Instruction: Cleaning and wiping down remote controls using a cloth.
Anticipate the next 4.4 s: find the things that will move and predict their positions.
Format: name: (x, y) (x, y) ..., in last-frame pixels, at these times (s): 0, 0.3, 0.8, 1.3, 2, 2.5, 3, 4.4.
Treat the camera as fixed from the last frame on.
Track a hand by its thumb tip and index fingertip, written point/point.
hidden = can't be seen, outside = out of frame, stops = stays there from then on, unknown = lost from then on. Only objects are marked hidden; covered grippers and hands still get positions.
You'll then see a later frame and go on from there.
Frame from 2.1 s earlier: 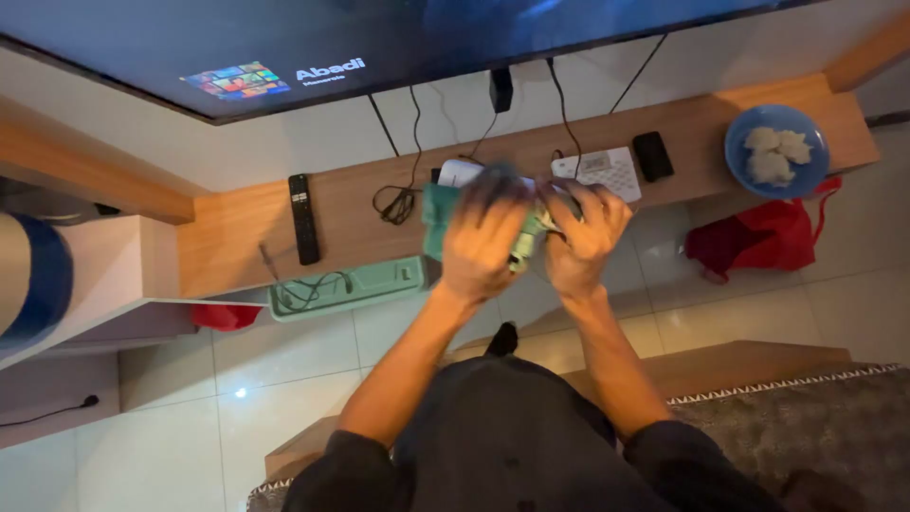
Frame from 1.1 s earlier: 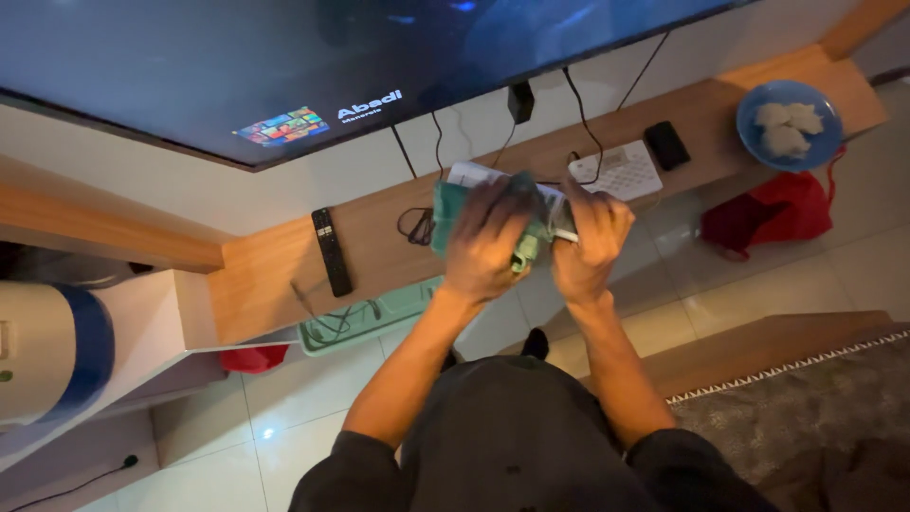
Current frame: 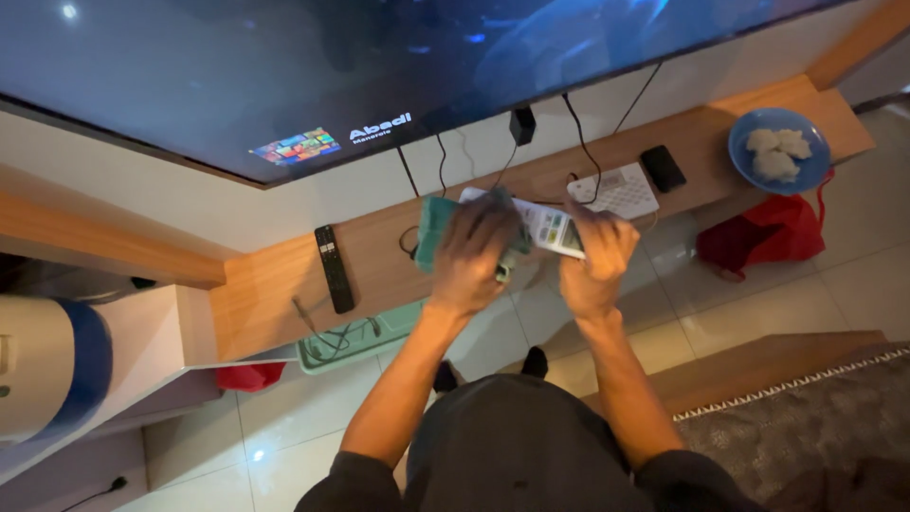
white air conditioner remote: (529, 219) (520, 223) (518, 219) (523, 228) (523, 220) (540, 227) (531, 228) (509, 218)
green cleaning cloth: (469, 235) (489, 254) (492, 251) (471, 246) (491, 251) (484, 241) (468, 239) (502, 256)
left hand: (512, 252)/(514, 219) (533, 278)/(544, 238) (540, 269)/(547, 233) (511, 263)/(514, 221) (533, 274)/(542, 232) (521, 263)/(529, 220) (504, 255)/(506, 217) (549, 273)/(552, 234)
right hand: (574, 239)/(571, 201) (564, 248)/(564, 208) (559, 247)/(563, 207) (567, 246)/(564, 210) (566, 255)/(566, 212) (581, 245)/(581, 207) (572, 245)/(573, 208) (553, 235)/(560, 203)

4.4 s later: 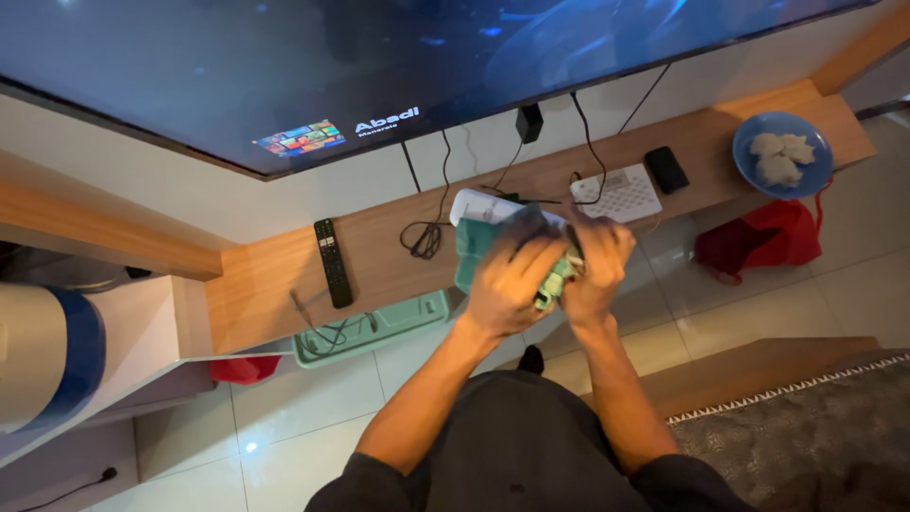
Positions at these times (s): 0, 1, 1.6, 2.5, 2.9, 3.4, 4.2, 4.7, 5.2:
white air conditioner remote: (518, 220) (532, 226) (511, 227) (554, 232) (561, 231) (538, 296) (553, 309) stops
green cleaning cloth: (509, 259) (461, 234) (493, 258) (522, 292) (521, 302) (513, 260) (531, 255) (539, 260) (511, 275)
left hand: (557, 277)/(561, 238) (495, 253)/(498, 209) (535, 280)/(546, 241) (536, 274)/(524, 221) (539, 278)/(533, 229) (538, 244)/(524, 206) (535, 259)/(516, 222) (554, 264)/(538, 210) (531, 286)/(541, 229)
right hand: (561, 239)/(569, 206) (579, 244)/(579, 206) (554, 242)/(558, 209) (559, 252)/(597, 194) (576, 238)/(561, 232) (535, 251)/(523, 262) (537, 264)/(523, 252) (555, 249)/(536, 256) (544, 243)/(535, 257)

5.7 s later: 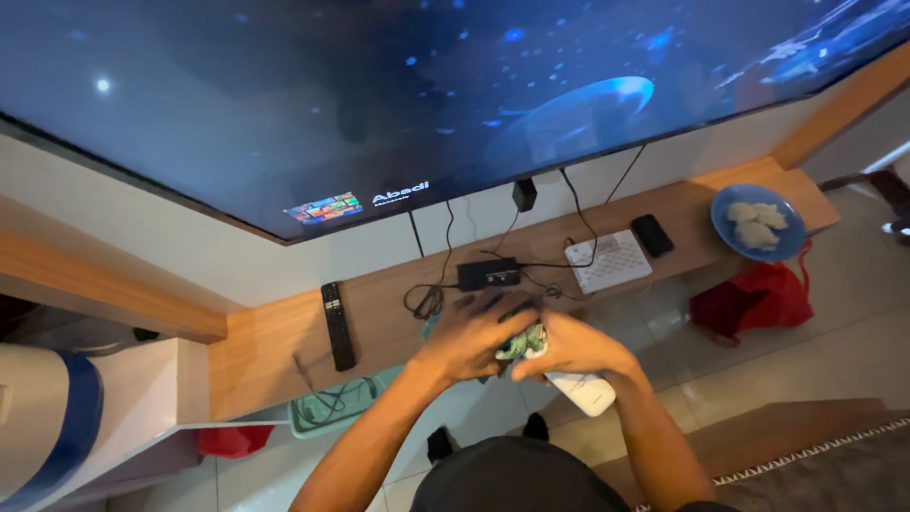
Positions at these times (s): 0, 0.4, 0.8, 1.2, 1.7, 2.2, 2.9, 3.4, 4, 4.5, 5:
white air conditioner remote: (557, 373) (525, 316) (537, 300) (543, 290) (551, 290) (558, 293) (594, 295) (628, 300) (617, 292) (575, 283) (534, 285)
green cleaning cloth: (509, 343) (468, 328) (490, 322) (492, 316) (502, 318) (506, 312) (548, 317) (579, 320) (586, 329) (537, 321) (497, 327)
left hand: (497, 367)/(534, 316) (490, 333)/(502, 292) (517, 324)/(520, 282) (517, 328)/(528, 288) (520, 329)/(531, 287) (527, 324)/(534, 280) (571, 331)/(584, 287) (601, 335)/(621, 289) (611, 352)/(633, 305) (562, 339)/(577, 294) (527, 344)/(543, 304)
right hand: (515, 374)/(507, 334) (546, 348)/(541, 299) (552, 328)/(550, 280) (555, 328)/(565, 287) (564, 326)/(577, 288) (568, 331)/(579, 288) (605, 330)/(614, 285) (639, 332)/(648, 283) (637, 319)/(643, 279) (588, 321)/(597, 269) (561, 309)/(560, 287)

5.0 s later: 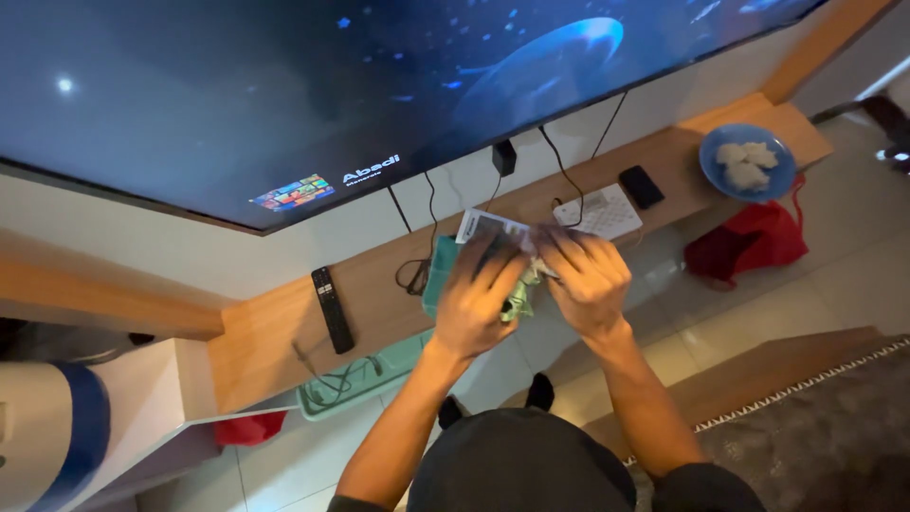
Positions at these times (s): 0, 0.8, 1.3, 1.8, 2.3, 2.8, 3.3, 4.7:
white air conditioner remote: (515, 239) (511, 244) (511, 242) (518, 243) (528, 249) (532, 250) (520, 266) (523, 260)
left hand: (513, 299)/(524, 257) (515, 304)/(522, 264) (524, 303)/(533, 263) (515, 304)/(521, 260) (512, 307)/(520, 262) (512, 312)/(521, 264) (501, 283)/(489, 245) (521, 291)/(526, 248)
right hand: (544, 260)/(541, 237) (544, 260)/(556, 257) (546, 261)/(556, 256) (560, 264)/(559, 243) (566, 261)/(560, 251) (573, 261)/(567, 248) (531, 284)/(540, 262) (547, 274)/(532, 278)

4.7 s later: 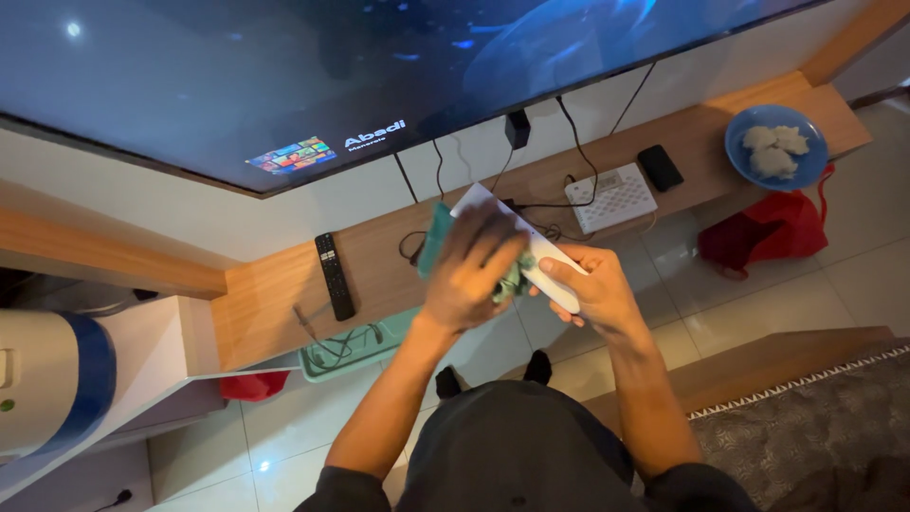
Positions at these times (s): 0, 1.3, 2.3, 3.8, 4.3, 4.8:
white air conditioner remote: (523, 245) (516, 239) (548, 258) (539, 224) (554, 212) (554, 213)
green cleaning cloth: (472, 253) (499, 267) (486, 252) (514, 259) (549, 255) (544, 252)
left hand: (518, 276)/(526, 233) (524, 306)/(551, 262) (503, 269)/(515, 230) (541, 271)/(539, 215) (575, 254)/(574, 220) (557, 232)/(552, 200)
right hand: (546, 261)/(532, 264) (543, 291)/(541, 255) (567, 285)/(543, 250) (568, 254)/(564, 232) (581, 251)/(588, 220) (578, 244)/(582, 213)

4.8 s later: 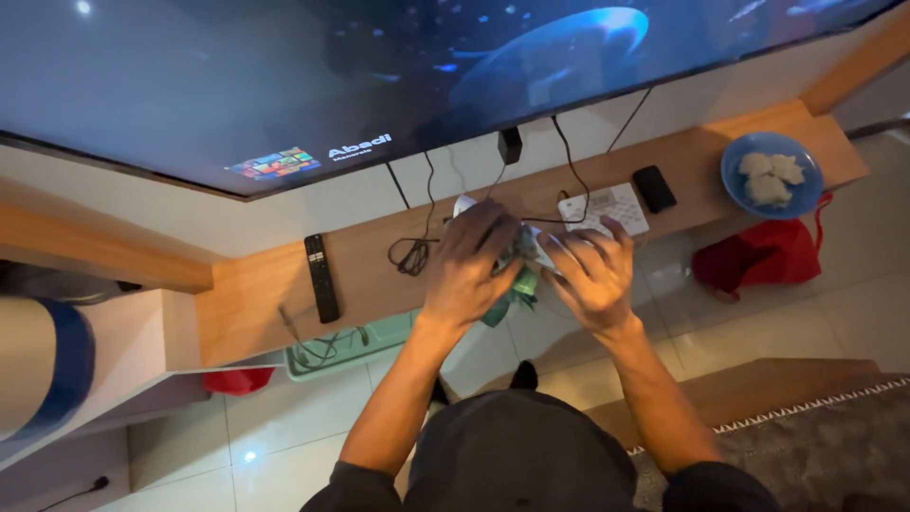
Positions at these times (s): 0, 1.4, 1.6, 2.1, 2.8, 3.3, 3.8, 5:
white air conditioner remote: (520, 235) (443, 246) (451, 243) (487, 245) (489, 252) (504, 263) (510, 261) (522, 247)
green cleaning cloth: (503, 276) (406, 280) (407, 276) (446, 279) (451, 287) (453, 287) (470, 284) (518, 300)
left hand: (518, 256)/(513, 224) (426, 262)/(422, 234) (448, 266)/(445, 237) (468, 257)/(469, 232) (490, 278)/(490, 249) (469, 273)/(469, 246) (524, 306)/(523, 271) (548, 319)/(539, 299)
right hand: (545, 267)/(546, 238) (472, 275)/(462, 250) (477, 277)/(469, 249) (516, 277)/(509, 249) (519, 280)/(516, 257) (521, 291)/(531, 255) (524, 296)/(545, 254) (531, 304)/(566, 263)

